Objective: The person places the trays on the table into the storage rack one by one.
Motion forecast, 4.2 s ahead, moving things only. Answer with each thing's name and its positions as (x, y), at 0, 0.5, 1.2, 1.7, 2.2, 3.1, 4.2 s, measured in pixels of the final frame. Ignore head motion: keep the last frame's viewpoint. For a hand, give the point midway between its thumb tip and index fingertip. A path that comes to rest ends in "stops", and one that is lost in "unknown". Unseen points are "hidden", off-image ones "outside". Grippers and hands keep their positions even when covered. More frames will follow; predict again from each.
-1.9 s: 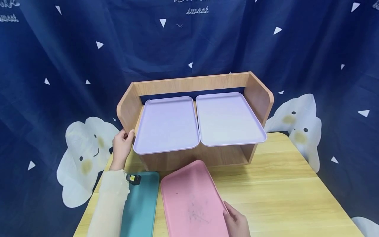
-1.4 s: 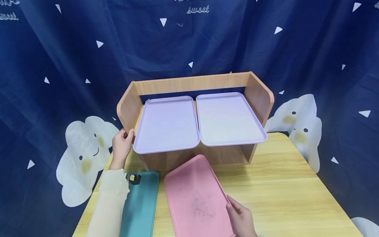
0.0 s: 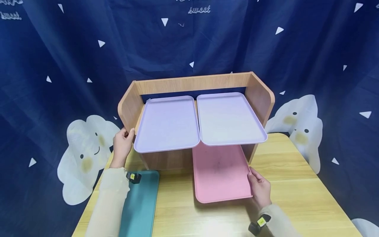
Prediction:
pink tray: (221, 170) (223, 166) (222, 163) (222, 161) (224, 161) stops
right hand: (249, 172) (249, 167) (246, 165) (246, 163) (248, 163) (255, 168) (184, 192)

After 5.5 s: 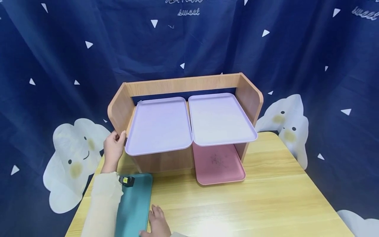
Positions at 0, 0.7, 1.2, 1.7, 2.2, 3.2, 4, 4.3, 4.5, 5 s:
teal tray: (131, 207) (131, 207) (132, 207) (136, 208) (141, 209) (163, 204) (179, 188) (178, 179) (176, 175) (169, 171)

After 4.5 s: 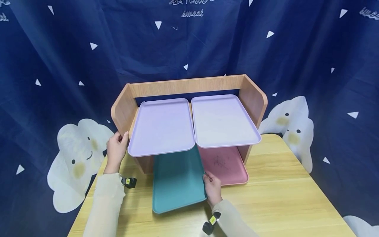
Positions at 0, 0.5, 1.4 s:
teal tray: (178, 176) (171, 172) (169, 169)
right hand: (203, 174) (195, 168) (191, 165)

